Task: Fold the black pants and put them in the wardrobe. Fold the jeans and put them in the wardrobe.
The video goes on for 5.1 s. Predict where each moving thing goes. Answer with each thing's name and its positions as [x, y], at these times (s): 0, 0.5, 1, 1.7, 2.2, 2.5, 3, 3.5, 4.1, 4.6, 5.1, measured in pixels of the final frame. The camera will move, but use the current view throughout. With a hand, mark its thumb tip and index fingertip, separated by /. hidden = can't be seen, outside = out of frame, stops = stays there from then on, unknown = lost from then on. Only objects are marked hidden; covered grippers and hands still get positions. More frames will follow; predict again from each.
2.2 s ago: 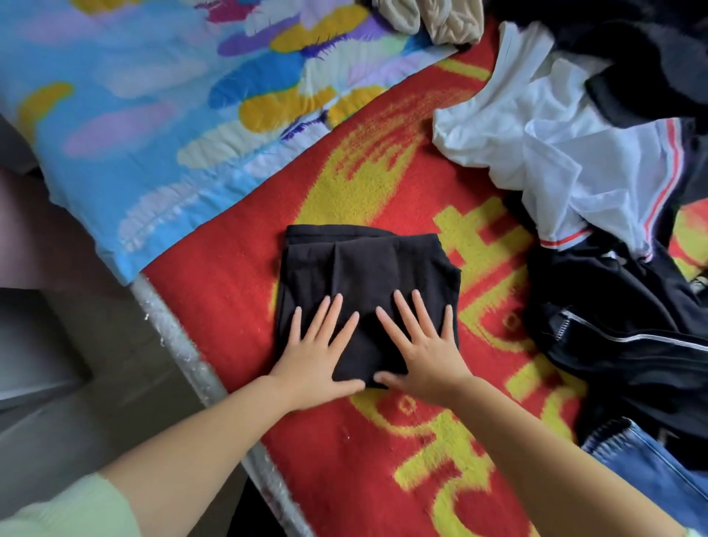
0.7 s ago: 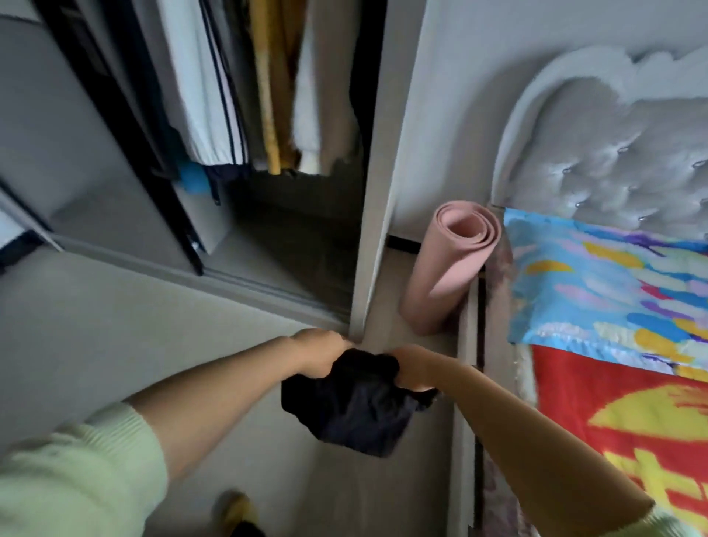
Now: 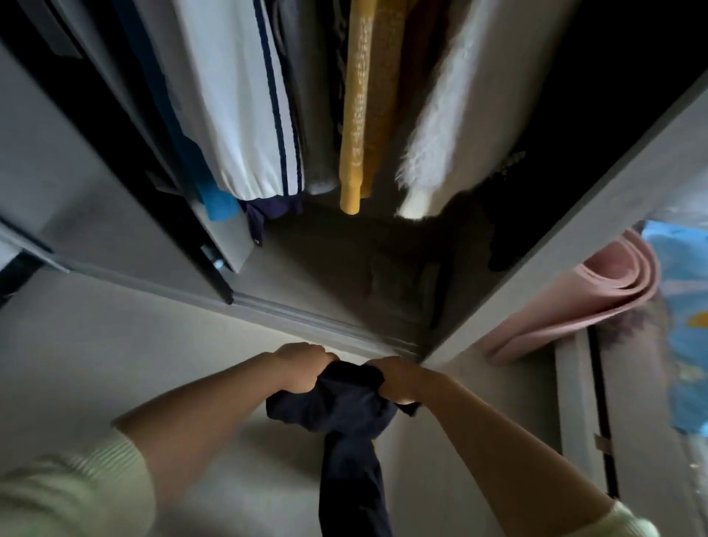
black pants: [343, 399] [400, 249] [410, 285] [411, 261] hidden hidden hidden hidden hidden hidden hidden
left hand: [316, 373]/[334, 370] [381, 253]/[395, 235] [379, 305]/[390, 287] [373, 311]/[374, 293] [575, 394]/[562, 355] outside unknown
right hand: [373, 390]/[366, 383] [421, 251]/[415, 246] [420, 314]/[416, 291] [408, 310]/[410, 294] [595, 467]/[592, 440] outside unknown

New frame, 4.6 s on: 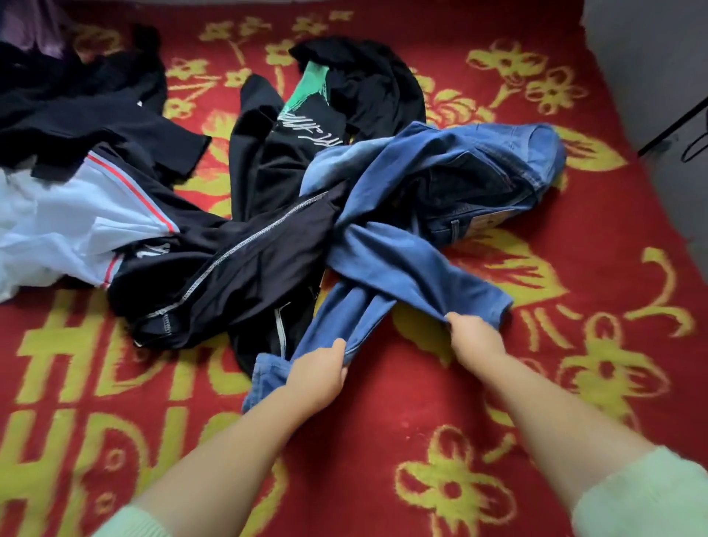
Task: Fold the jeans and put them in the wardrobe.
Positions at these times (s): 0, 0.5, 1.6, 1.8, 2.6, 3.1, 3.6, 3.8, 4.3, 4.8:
blue jeans: [398, 233] [379, 298] [235, 430] [223, 438] [290, 380] [268, 407] [222, 485] [225, 476] [239, 475] [225, 520]
left hand: [345, 354]/[337, 349] [297, 473]/[280, 480] outside outside [278, 468]/[242, 424] [147, 450]/[153, 438] [45, 496]/[83, 417] [168, 489]/[189, 437] [104, 504]/[100, 478] outside
right hand: [459, 322]/[450, 317] [329, 504]/[341, 501] [236, 481]/[244, 465] [244, 492]/[248, 471] [378, 344]/[369, 294] [306, 389]/[315, 372] [283, 461]/[296, 432] [377, 440]/[415, 417] [354, 504]/[366, 501] outside

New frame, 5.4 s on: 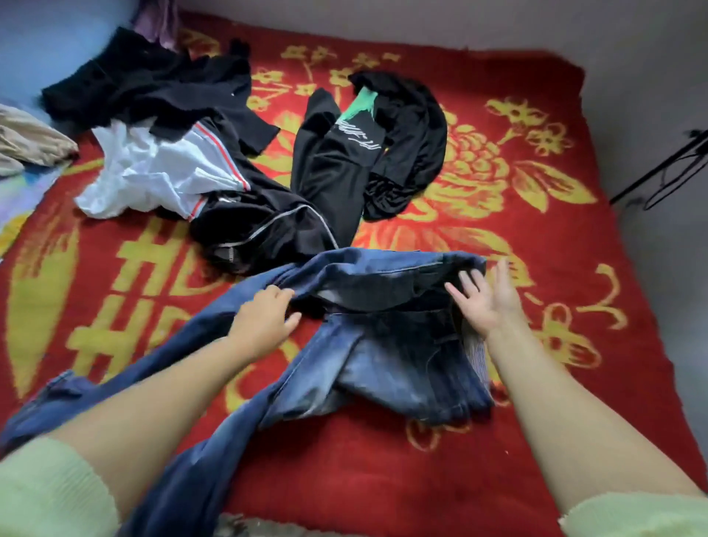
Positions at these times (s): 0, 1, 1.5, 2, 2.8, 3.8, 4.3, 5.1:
blue jeans: [321, 332] [373, 345] [352, 354] [334, 350] [324, 357] [308, 340] [324, 352] [300, 328]
left hand: [300, 313]/[290, 296] [357, 319]/[358, 318] [237, 377]/[239, 347] [142, 375]/[146, 370] [141, 438]/[135, 401] [94, 365]/[72, 383] unknown
right hand: [491, 257]/[470, 257] [587, 359]/[592, 350] [356, 330]/[347, 323] [377, 319]/[375, 311] [370, 320]/[366, 319] [304, 327]/[290, 296] [333, 330]/[334, 323] [292, 291]/[293, 271]

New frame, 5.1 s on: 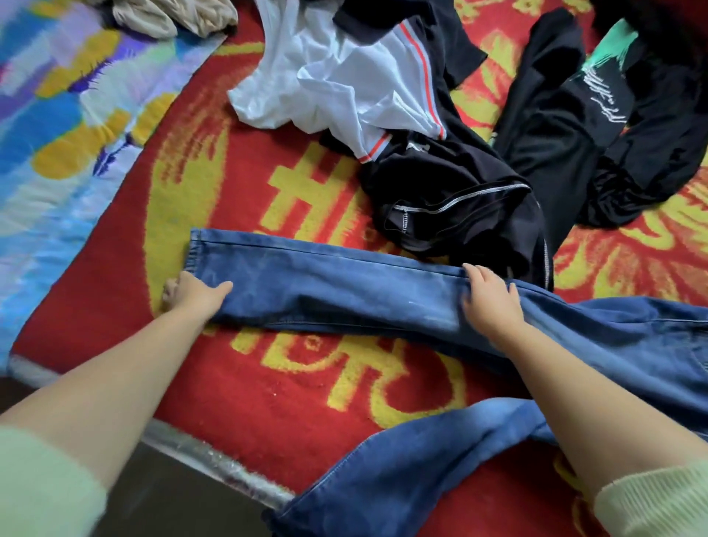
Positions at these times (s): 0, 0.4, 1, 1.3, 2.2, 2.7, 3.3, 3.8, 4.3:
blue jeans: [470, 343] [452, 350] [448, 334] [460, 346] [530, 393] [504, 393] [481, 383] [452, 354] [409, 316]
left hand: [230, 285]/[189, 284] [180, 277]/[184, 287] [177, 244]/[177, 252] [267, 326]/[261, 302] [427, 500]/[406, 478] [254, 413]/[252, 406] [236, 348]/[236, 375] [144, 315]/[143, 314] [185, 271]/[171, 276]
right hand: [467, 291]/[468, 264] [452, 274]/[467, 292] [386, 348]/[376, 305] [414, 375]/[398, 375] [450, 458]/[452, 482] [481, 435]/[461, 395] [430, 492]/[416, 435] [462, 335]/[468, 333] [394, 284]/[403, 272]

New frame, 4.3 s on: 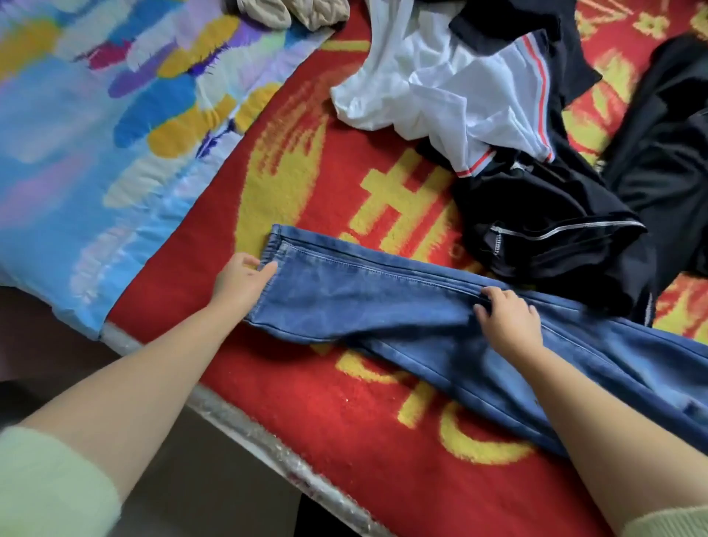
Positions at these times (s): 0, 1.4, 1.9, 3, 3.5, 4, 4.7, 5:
blue jeans: [492, 343] [508, 358] [542, 374] [530, 379] [538, 367] [564, 377] [545, 375] [545, 375]
left hand: [276, 264]/[259, 266] [530, 416]/[542, 411] [528, 433]/[545, 429] [591, 372]/[587, 341] [607, 321]/[596, 302] [652, 422]/[629, 380] [522, 404]/[497, 371] [351, 374]/[362, 334]
right hand: [478, 306]/[486, 294] outside outside outside outside outside [702, 433]/[687, 403] [566, 353]/[542, 332]

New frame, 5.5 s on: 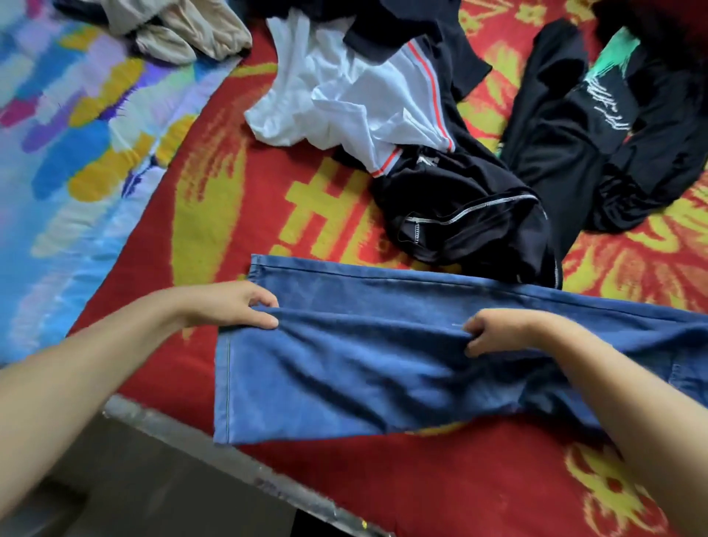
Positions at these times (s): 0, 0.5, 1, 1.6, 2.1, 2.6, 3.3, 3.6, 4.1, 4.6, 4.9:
blue jeans: [476, 354] [474, 337] [468, 335] [444, 335] [518, 352] [511, 350] [578, 363] [603, 367] [604, 370] [663, 374] [653, 376]
left hand: [282, 325]/[270, 330] [268, 287]/[256, 295] [264, 277]/[253, 285] [205, 276]/[199, 274] [440, 334]/[429, 297] [385, 327]/[375, 294] [476, 339]/[460, 288] [530, 346]/[532, 323] [486, 345]/[474, 302] [653, 359]/[642, 314] [689, 372]/[673, 333]
right hand: [469, 353]/[477, 352] [432, 291]/[437, 275] [365, 322]/[372, 289] [334, 316]/[342, 283] [414, 286]/[416, 296] [399, 327]/[404, 302] [466, 295]/[439, 299] [550, 342]/[550, 321] [507, 349]/[517, 316] [671, 340]/[611, 341] [696, 373]/outside

